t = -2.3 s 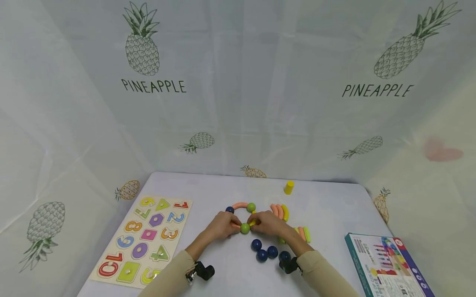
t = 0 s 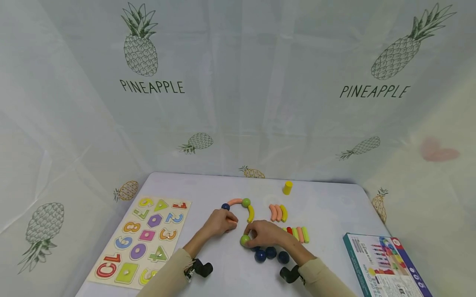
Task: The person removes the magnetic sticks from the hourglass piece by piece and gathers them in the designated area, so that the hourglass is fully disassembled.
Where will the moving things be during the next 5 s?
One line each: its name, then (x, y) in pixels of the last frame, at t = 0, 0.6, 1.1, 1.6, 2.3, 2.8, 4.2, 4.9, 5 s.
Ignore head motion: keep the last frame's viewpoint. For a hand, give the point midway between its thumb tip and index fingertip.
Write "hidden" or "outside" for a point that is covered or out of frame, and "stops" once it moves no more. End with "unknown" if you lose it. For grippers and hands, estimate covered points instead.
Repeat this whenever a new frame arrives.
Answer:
dark blue magnetic ball: (225, 207) (224, 209) (227, 211) (233, 216) stops
pink curved magnetic stick: (233, 221) (231, 222) (233, 223) (242, 223) (245, 224) (245, 227) (287, 206) (294, 210) (294, 210)
yellow curved magnetic stick: (251, 214) (251, 214) (252, 208) (253, 203) stops
left hand: (238, 226) (232, 215) (230, 216) (236, 221) stops
right hand: (246, 245) (250, 228) (242, 224) (243, 226) (247, 229) (246, 231) (290, 205) (295, 209) (295, 210)

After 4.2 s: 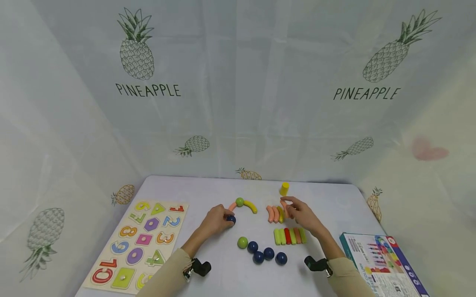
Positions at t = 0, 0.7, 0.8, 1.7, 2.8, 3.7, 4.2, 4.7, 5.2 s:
dark blue magnetic ball: (231, 219) (231, 219) (231, 218) (232, 220) (246, 225) (248, 222) (248, 222) (248, 226) (250, 234)
pink curved magnetic stick: (232, 206) (232, 206) (232, 206) (232, 206) (237, 219) (238, 223) (237, 224) (229, 221) (230, 220)
yellow curved magnetic stick: (251, 206) (251, 206) (251, 206) (251, 206) (249, 202) (238, 201) (234, 202) (225, 200) (226, 199)
right hand: (287, 205) (292, 210) (292, 210) (290, 214) (248, 225) (246, 226) (246, 225) (246, 233) (248, 236)

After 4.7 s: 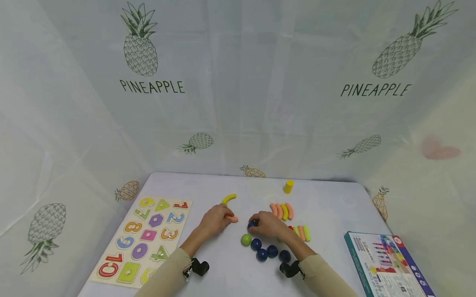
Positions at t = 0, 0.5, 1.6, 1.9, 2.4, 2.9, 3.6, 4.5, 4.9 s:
pink curved magnetic stick: (233, 219) (234, 217) (248, 215) (249, 214) (251, 213) (249, 212) (292, 203) (296, 211) (296, 211)
yellow curved magnetic stick: (229, 197) (230, 196) (231, 201) (232, 203) (235, 204) (237, 205) (238, 204) (243, 208) (245, 211)
right hand: (249, 231) (252, 234) (253, 219) (252, 213) (252, 215) (250, 213) (293, 205) (299, 211) (300, 209)

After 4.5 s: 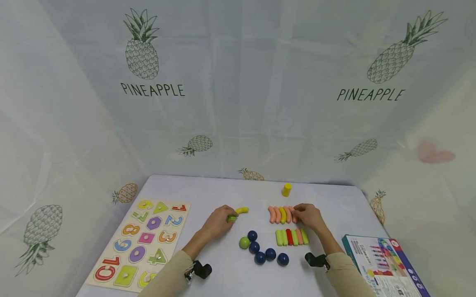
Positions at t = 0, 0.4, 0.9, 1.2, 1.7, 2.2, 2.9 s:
yellow curved magnetic stick: (242, 210) (243, 213) (242, 214) (247, 217) (246, 219) (265, 209) (292, 204)
right hand: (297, 214) (298, 212) (289, 206) (263, 213) (248, 224) (267, 215) (295, 208)

